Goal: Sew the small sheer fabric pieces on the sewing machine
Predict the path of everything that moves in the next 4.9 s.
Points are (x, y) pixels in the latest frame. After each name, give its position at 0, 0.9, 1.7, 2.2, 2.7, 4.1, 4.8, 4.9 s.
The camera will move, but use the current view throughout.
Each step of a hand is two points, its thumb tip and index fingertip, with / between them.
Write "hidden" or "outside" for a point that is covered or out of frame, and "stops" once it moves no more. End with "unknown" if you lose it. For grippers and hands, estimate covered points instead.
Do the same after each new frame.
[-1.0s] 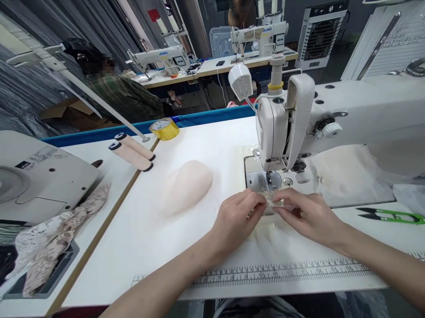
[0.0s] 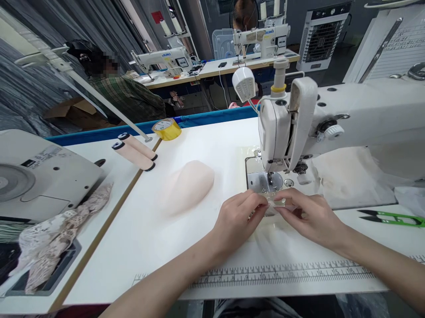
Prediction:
left hand: (263, 205)/(265, 210) (266, 206)/(271, 203) (266, 206)/(269, 210) (266, 206)/(267, 210) (266, 206)/(269, 209) (267, 207)/(269, 210) (268, 206)/(270, 207) (270, 208)/(275, 205)

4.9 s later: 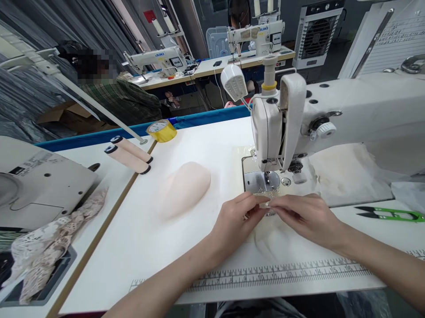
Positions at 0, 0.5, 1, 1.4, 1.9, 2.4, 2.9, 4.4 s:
sheer pale pink fabric piece: (268, 215) (269, 214) (269, 214) (270, 213) (269, 213) (268, 211) (272, 211) (274, 197)
left hand: (266, 208)/(272, 205) (264, 208)/(266, 209) (264, 207)/(268, 203) (263, 208)/(269, 200) (264, 208)/(267, 205) (262, 205)/(262, 210) (261, 208)/(268, 204) (272, 216)/(278, 203)
right hand: (280, 208)/(272, 208) (278, 210)/(271, 207) (278, 210)/(270, 203) (277, 210)/(271, 205) (277, 211)/(269, 205) (281, 207)/(270, 205) (287, 218)/(272, 215) (289, 192)/(277, 192)

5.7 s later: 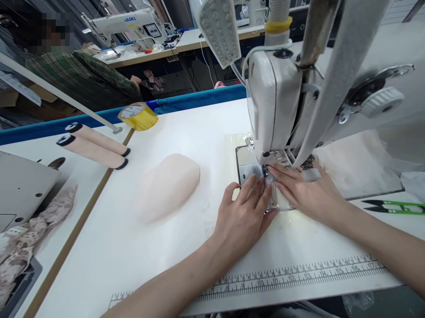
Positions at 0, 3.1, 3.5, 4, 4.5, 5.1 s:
left hand: (275, 207)/(272, 187) (265, 185)/(271, 191) (267, 192)/(274, 192) (276, 211)/(275, 192) (275, 210)/(274, 190) (273, 206)/(272, 185)

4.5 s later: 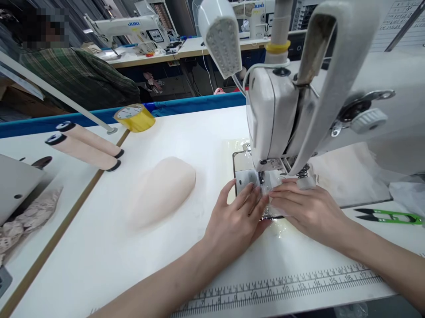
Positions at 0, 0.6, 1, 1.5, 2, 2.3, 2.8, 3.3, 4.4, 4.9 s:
left hand: (271, 217)/(270, 197) (269, 214)/(269, 192) (268, 212)/(266, 192) (265, 207)/(266, 189) (264, 204)/(265, 188) (264, 204)/(264, 187) (268, 208)/(269, 190) (271, 218)/(268, 198) (269, 214)/(267, 189) (270, 216)/(266, 189)
right hand: (283, 202)/(272, 204) (280, 196)/(267, 189) (277, 198)/(268, 190) (277, 196)/(267, 187) (278, 193)/(267, 183) (277, 192)/(267, 181) (280, 188)/(275, 181) (306, 185)/(292, 192) (291, 195)/(271, 192) (291, 194)/(272, 189)

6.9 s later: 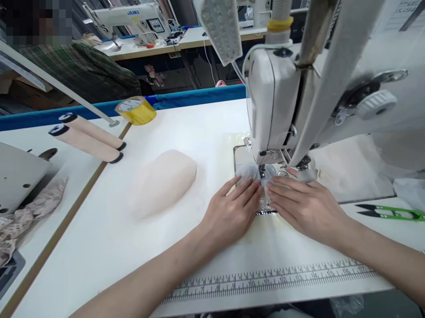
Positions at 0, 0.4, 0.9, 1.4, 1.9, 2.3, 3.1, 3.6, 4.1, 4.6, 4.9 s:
sheer pale pink fabric piece: (261, 177) (260, 175) (260, 176) (259, 176) (259, 175) (259, 174) outside outside (146, 190) (163, 182) (151, 189)
left hand: (256, 203)/(264, 190) (256, 201)/(264, 188) (257, 199)/(266, 187) (261, 206)/(263, 191) (259, 195)/(261, 179) (245, 181)/(249, 173) (160, 268)/(163, 277) (63, 301)/(86, 278) (132, 156)/(145, 157) (145, 160)/(153, 153) (119, 195)/(120, 172)
right hand: (275, 200)/(267, 196) (274, 200)/(268, 195) (278, 191)/(266, 183) (293, 189)/(267, 185) (285, 185)/(265, 179) (292, 181)/(272, 175) (196, 236)/(180, 262) (124, 279)/(150, 267) (150, 168)/(167, 168) (185, 169)/(183, 164) (177, 156)/(174, 153)

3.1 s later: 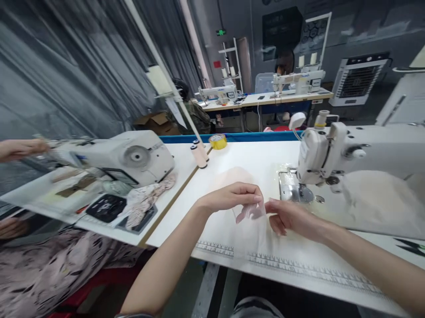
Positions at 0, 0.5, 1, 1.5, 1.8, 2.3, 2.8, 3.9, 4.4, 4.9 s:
sheer pale pink fabric piece: (252, 223) (222, 223) (229, 183) (232, 184) (230, 184) (229, 188) (228, 185) (242, 185) stops
sheer pale pink fabric piece: hidden hidden hidden hidden hidden hidden hidden (407, 190) outside outside
left hand: (265, 199)/(258, 210) (213, 212)/(213, 211) (228, 163)/(230, 166) (225, 168)/(229, 165) (217, 182)/(217, 171) (227, 209)/(220, 180) (225, 206)/(219, 181) (386, 215)/(380, 192) (363, 234)/(359, 210) outside/(424, 292)
right hand: (270, 201)/(255, 217) (238, 209)/(241, 215) (240, 170)/(243, 173) (248, 177)/(246, 174) (247, 168)/(243, 167) (226, 171)/(223, 170) (245, 177)/(240, 173) (422, 204)/(405, 201) (407, 300)/outside outside

